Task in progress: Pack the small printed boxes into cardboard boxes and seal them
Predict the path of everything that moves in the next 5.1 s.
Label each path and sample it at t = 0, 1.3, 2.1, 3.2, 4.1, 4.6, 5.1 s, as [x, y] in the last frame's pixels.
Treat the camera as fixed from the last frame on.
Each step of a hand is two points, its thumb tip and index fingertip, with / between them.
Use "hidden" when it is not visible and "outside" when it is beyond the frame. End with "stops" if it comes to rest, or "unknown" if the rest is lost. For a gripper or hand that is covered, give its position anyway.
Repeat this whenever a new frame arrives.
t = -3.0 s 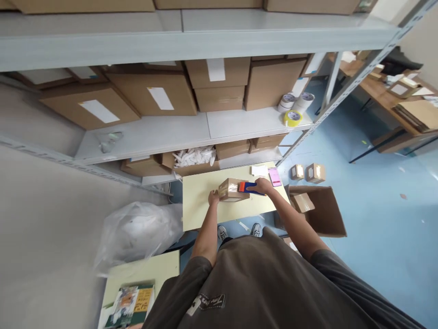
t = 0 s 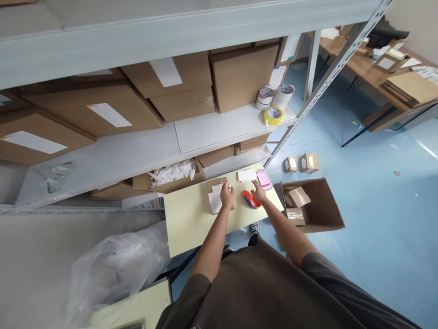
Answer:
white shipping label: [246, 175] [241, 177] [229, 185] [233, 188] [238, 195] [230, 194] [219, 197]
folded strip of white labels: [247, 175] [248, 175] [245, 185] [243, 179] [250, 186] [247, 178] [248, 178]
left hand: [231, 187]/[228, 180] [235, 178]/[234, 182] [222, 184]/[216, 183] [227, 184]/[225, 184] [245, 185]/[241, 186] [234, 184]/[230, 186] [213, 190]/[211, 192]
right hand: [252, 191]/[251, 181] [253, 179]/[251, 172] [242, 180]/[243, 179] [242, 181]/[239, 180] [249, 181]/[249, 182] [252, 176]/[247, 174] [231, 192]/[230, 192]

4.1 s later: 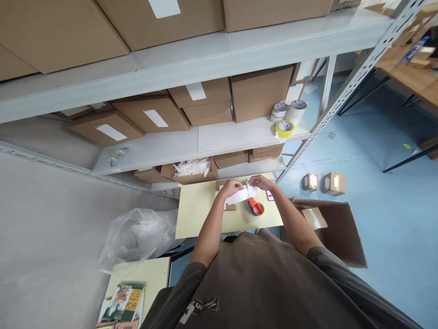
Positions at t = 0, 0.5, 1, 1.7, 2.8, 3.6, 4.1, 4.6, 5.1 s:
white shipping label: [237, 196] [230, 193] [220, 194] [199, 194] [217, 192] [164, 208] [155, 202] [214, 192] [228, 199]
label backing paper: hidden hidden hidden [199, 194] [234, 194] [183, 182] hidden hidden hidden
left hand: [244, 188]/[242, 189] [235, 185]/[232, 186] [215, 187]/[215, 189] [198, 197]/[200, 193] [208, 190]/[209, 191] [160, 208]/[163, 208] [160, 206]/[163, 205] [219, 207]/[216, 201] [225, 206]/[225, 210]
right hand: [249, 185]/[250, 186] [255, 182]/[251, 180] [231, 192]/[232, 192] [208, 201]/[211, 202] [243, 193]/[244, 195] [182, 179]/[187, 178] [179, 182]/[185, 183] [216, 198]/[218, 202] [231, 205]/[233, 206]

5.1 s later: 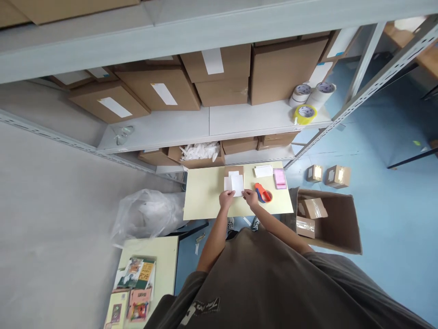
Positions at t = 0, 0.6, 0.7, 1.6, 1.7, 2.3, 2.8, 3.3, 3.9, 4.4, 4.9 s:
small taped cardboard box: [234, 179] [234, 179] [234, 179] [234, 179] [234, 179] [235, 181] [225, 180] [225, 180] [269, 173] [319, 210] [313, 207]
left hand: [234, 191]/[234, 196] [234, 190]/[234, 194] [234, 190]/[234, 194] [235, 190]/[234, 184] [237, 192]/[235, 182] [238, 195]/[235, 181] [213, 183]/[214, 182] unknown
right hand: [241, 191]/[242, 192] [243, 191]/[245, 187] [243, 192]/[245, 187] [242, 190]/[243, 184] [240, 190]/[242, 182] [239, 187]/[243, 179] [219, 192]/[218, 185] [222, 191]/[225, 181] [266, 193]/[276, 183] [340, 234]/[353, 228] [345, 215]/[350, 207]

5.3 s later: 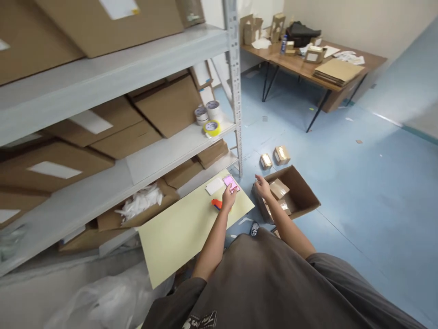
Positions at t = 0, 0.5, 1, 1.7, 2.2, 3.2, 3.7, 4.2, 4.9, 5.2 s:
orange and blue tape dispenser: [218, 205] [218, 205] [218, 208] [224, 205] [204, 201] [185, 211] [190, 188] [184, 160] [181, 151] [184, 150]
left hand: [236, 188]/[232, 183] [179, 216]/[175, 210] [191, 215]/[188, 209] [204, 216]/[203, 212] [180, 208]/[183, 203] [147, 224]/[154, 221] [155, 200]/[160, 198] unknown
right hand: [255, 183]/[253, 176] [200, 204]/[196, 196] [216, 211]/[214, 202] [219, 211]/[218, 207] [199, 212]/[201, 203] [173, 229]/[180, 217] [186, 197]/[189, 189] [185, 164]/[182, 159] [177, 162]/[171, 153] [184, 190]/[179, 185]

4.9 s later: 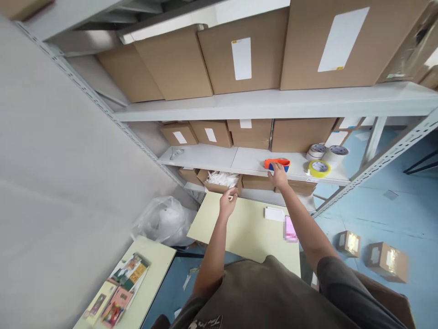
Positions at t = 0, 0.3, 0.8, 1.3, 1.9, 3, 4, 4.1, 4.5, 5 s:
green and yellow printed box: [131, 271] [131, 271] [131, 271] [131, 271] [131, 271] [134, 275] [163, 224] [179, 216] [228, 202] [223, 187]
left hand: [236, 194]/[235, 188] [230, 206]/[231, 200] [207, 227]/[205, 218] [143, 271]/[139, 262] outside [135, 286]/[135, 285] [148, 244]/[153, 231] [164, 235]/[169, 222] [212, 214]/[217, 202] [221, 204]/[225, 189]
right hand: [269, 172]/[270, 162] [257, 195]/[256, 189] [228, 211]/[227, 203] [167, 243]/[166, 232] [105, 290]/[103, 279] [134, 275]/[135, 268] [167, 234]/[170, 219] [183, 228]/[186, 213] [232, 219]/[237, 202] [216, 207]/[220, 194]

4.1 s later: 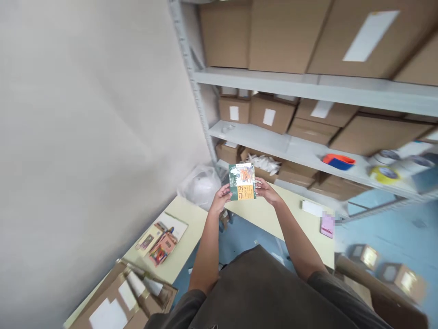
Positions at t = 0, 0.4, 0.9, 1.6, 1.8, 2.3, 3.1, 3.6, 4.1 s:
green and yellow printed box: [242, 181] [295, 180] [294, 162] [308, 165] [308, 164] [299, 167] [268, 191] [255, 179] hidden
left hand: [232, 194]/[231, 185] [279, 186]/[279, 178] [292, 179]/[293, 167] [295, 173]/[295, 164] [303, 178]/[302, 164] [284, 174]/[282, 163] [262, 197]/[262, 193] [252, 186]/[250, 184] unknown
right hand: [254, 191]/[253, 180] [304, 194]/[305, 182] [288, 180]/[293, 170] [306, 180]/[311, 168] [300, 181]/[302, 168] [303, 183]/[308, 174] [275, 200]/[275, 201] [256, 188]/[256, 188] [254, 181]/[256, 181]

